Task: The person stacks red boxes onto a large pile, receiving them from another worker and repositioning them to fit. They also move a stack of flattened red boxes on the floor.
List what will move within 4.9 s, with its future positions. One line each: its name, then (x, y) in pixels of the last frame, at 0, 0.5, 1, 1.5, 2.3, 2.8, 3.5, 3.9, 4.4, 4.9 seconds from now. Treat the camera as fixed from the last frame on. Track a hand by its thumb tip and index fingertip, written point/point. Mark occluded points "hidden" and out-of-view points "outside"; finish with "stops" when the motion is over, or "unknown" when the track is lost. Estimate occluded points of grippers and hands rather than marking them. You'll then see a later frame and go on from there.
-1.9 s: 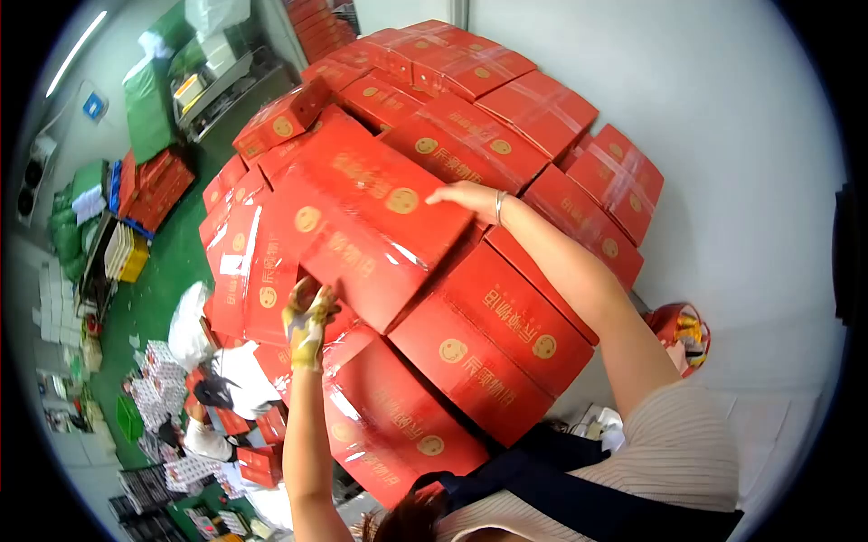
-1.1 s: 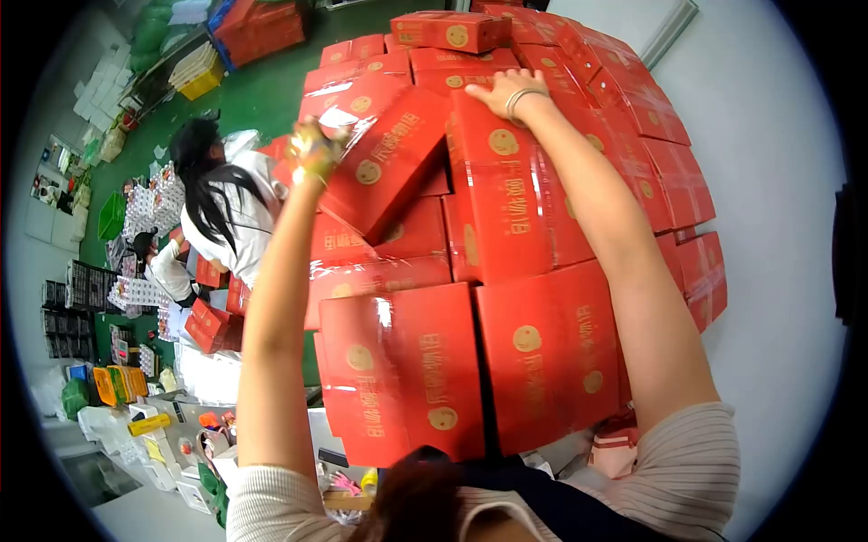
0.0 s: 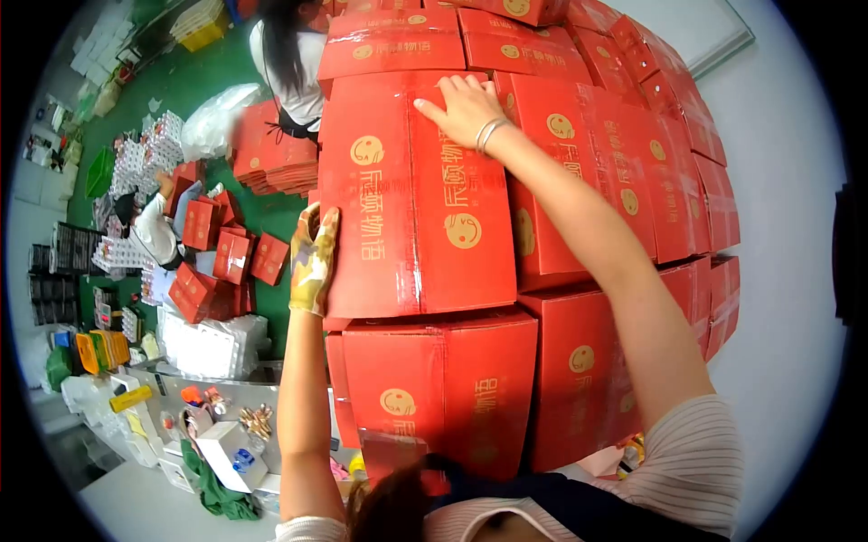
red box with gold logo: (513, 9) (513, 9) (513, 9) (513, 9) (513, 9) (513, 9) (513, 9) (513, 9) (513, 9) (559, 52)
left hand: (332, 215)/(325, 207) (343, 416)/(346, 398) (379, 430)/(365, 406) (441, 428)/(388, 405) (309, 469)/(310, 463) (327, 500)/(330, 500) (251, 420)/(253, 417) (397, 286)/(374, 252) (527, 135)/(487, 97) (526, 151)/(493, 105)
right hand: (418, 106)/(445, 88) (627, 147)/(642, 121) (610, 184)/(631, 164) (583, 405)/(619, 371) (382, 512)/(399, 495) (351, 418)/(353, 384) (350, 432)/(358, 396) (354, 429)/(367, 389) (608, 196)/(619, 156) (494, 30)/outside

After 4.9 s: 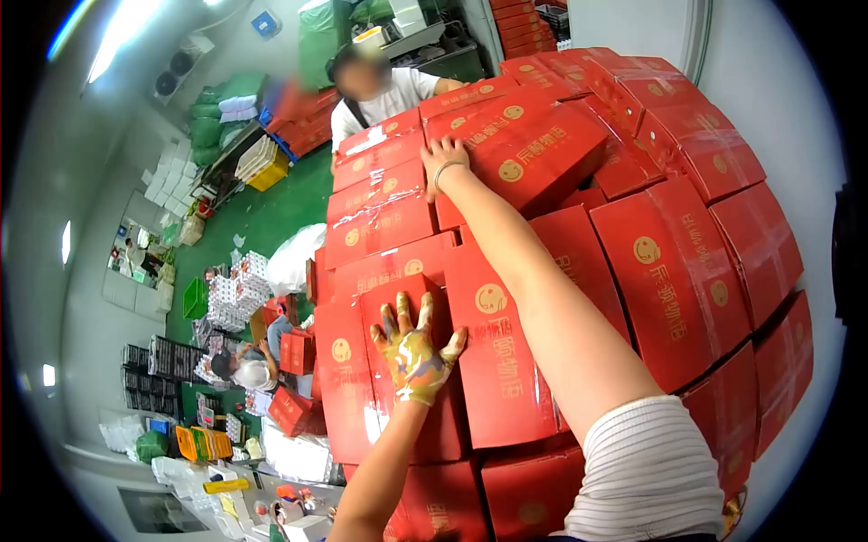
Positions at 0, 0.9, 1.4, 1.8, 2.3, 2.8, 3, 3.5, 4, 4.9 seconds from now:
red box with gold logo: (536, 152) (482, 170) stops
left hand: (462, 332)/(423, 297) (464, 331)/(422, 296) (461, 331)/(423, 297) (459, 330)/(418, 297) (389, 486)/(349, 464) (425, 530)/(378, 511) (425, 531)/(381, 513) (425, 531)/(378, 514) (422, 532)/(378, 515) (420, 537)/(376, 516)
right hand: (436, 187)/(426, 149) (501, 117)/(502, 85) (522, 112)/(543, 85) (647, 324)/(664, 274) (644, 319)/(658, 274) (637, 323)/(657, 281) (584, 473)/(613, 431) (571, 527)/(591, 506) (574, 526)/(591, 505) (575, 520)/(593, 497)

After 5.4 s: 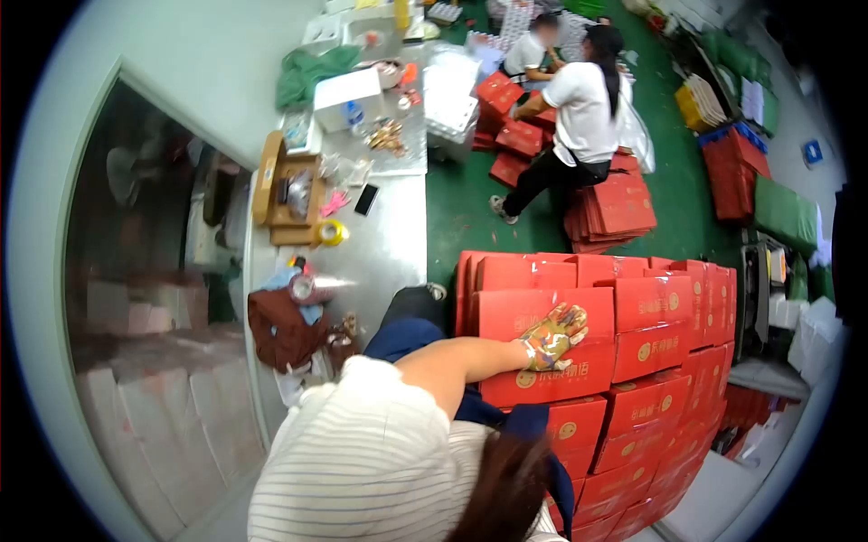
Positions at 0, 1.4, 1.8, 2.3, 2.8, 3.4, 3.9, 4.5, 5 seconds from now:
red box with gold logo: hidden hidden hidden (677, 412) (676, 439) (766, 391) (703, 390) (696, 388) (694, 398)
left hand: (567, 363)/(585, 327) (570, 362)/(587, 329) (568, 366)/(590, 335) (512, 294)/(522, 272) (680, 389)/(676, 393) (774, 363)/(773, 366) (707, 354)/(705, 355) (731, 380)/(740, 366) (715, 398)/(720, 391)
right hand: (546, 449)/(566, 453) (541, 456)/(561, 465) (544, 461)/(561, 473) (554, 509)/(555, 510) (669, 497)/(665, 481) (705, 492)/(703, 489) (596, 487)/(609, 501) stops

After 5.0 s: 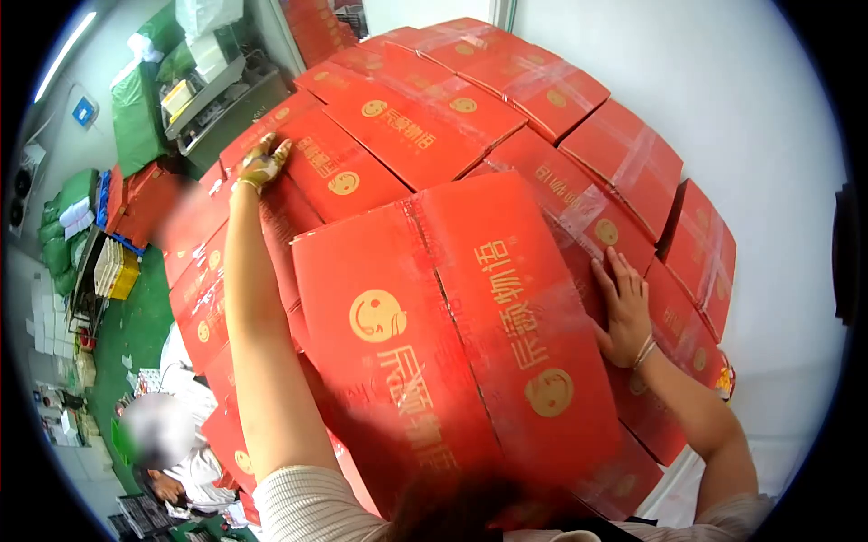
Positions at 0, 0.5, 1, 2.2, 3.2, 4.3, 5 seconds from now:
red box with gold logo: (315, 173) (267, 210) stops
red box with gold logo: (454, 346) (455, 350) (621, 432) (623, 322) stops
red box with gold logo: hidden hidden (171, 455) (246, 499) (172, 323) (200, 306) (148, 486)
red box with gold logo: hidden hidden (290, 454) (290, 454) (287, 452) (311, 437) (315, 462)
left hand: (283, 143)/(272, 136) (364, 468)/(365, 425) outside/(477, 541) (158, 458)/(154, 459) (190, 392)/(192, 377) (174, 297)/(174, 282) outside
right hand: (585, 319)/(600, 261) (593, 385)/(568, 355) (725, 495)/(719, 434) (349, 490)/(372, 387) (227, 471)/(215, 430) (228, 466)/(216, 431) outside

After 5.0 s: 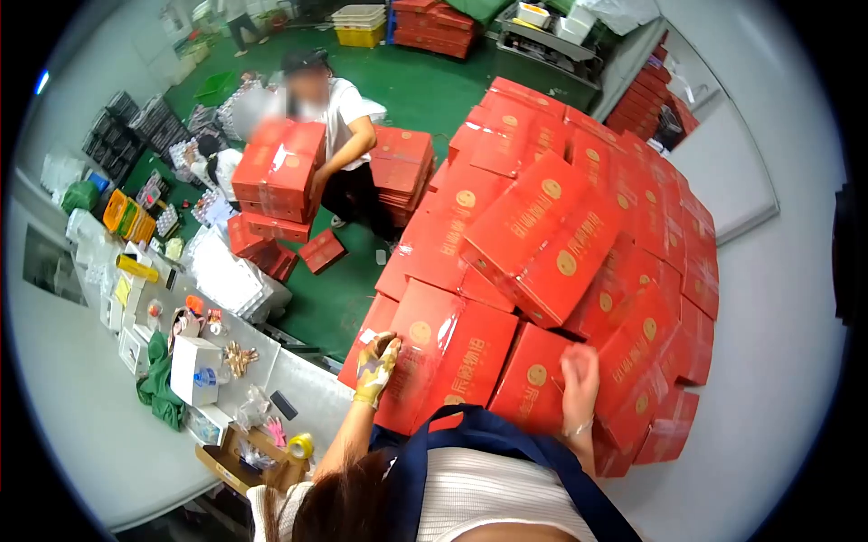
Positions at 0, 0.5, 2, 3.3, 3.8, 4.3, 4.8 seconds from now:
red box with gold logo: hidden (417, 204) (432, 200) (427, 204) (424, 209) (459, 247) (666, 441)
red box with gold logo: hidden (506, 93) (523, 84) (586, 108) stops
left hand: (401, 340)/(398, 333) (370, 281)/(371, 275) (385, 197)/(397, 196) (379, 208)/(396, 208) (370, 219)/(381, 215) (358, 266)/(370, 259) (561, 371)/(586, 324)
right hand: (563, 358)/(573, 343) (577, 365)/(580, 355) (550, 101)/(562, 79) (445, 173)/(490, 176) (449, 191)/(485, 186) (493, 307)/(518, 276) (585, 538)/(624, 509)

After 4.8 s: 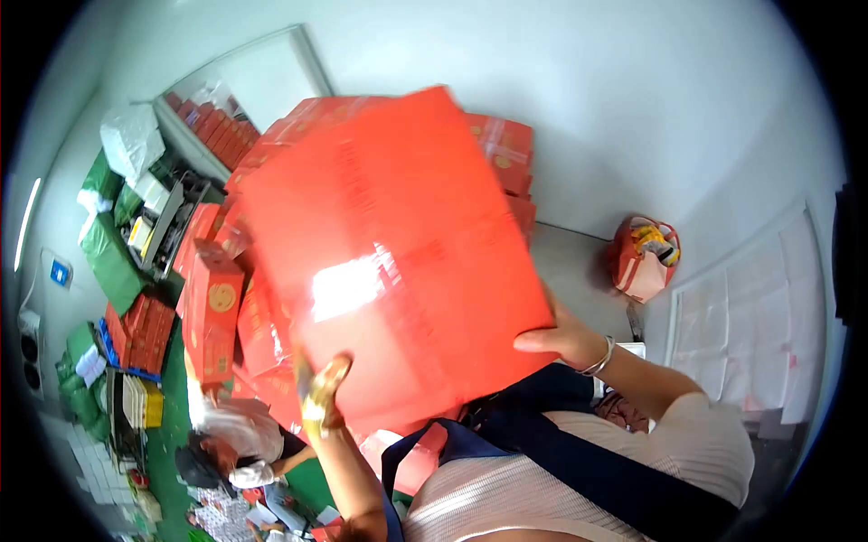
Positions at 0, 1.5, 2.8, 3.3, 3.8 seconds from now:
red box with gold logo: (350, 230) (350, 230) (479, 127) (460, 125) (460, 125)
red box with gold logo: (262, 322) (262, 322) (262, 322) (291, 315) (405, 309)
red box with gold logo: (393, 257) (385, 191) (459, 135) (433, 180) (433, 180)
left hand: (327, 373)/(297, 338) (350, 276)/(352, 277) (477, 221)/(447, 231) (246, 392)/(247, 381) (422, 396)/(402, 399)
right hand: (511, 355)/(503, 279) (416, 203)/(416, 206) (463, 100)/(475, 99) (271, 234)/(280, 224) (353, 222)/(354, 212)

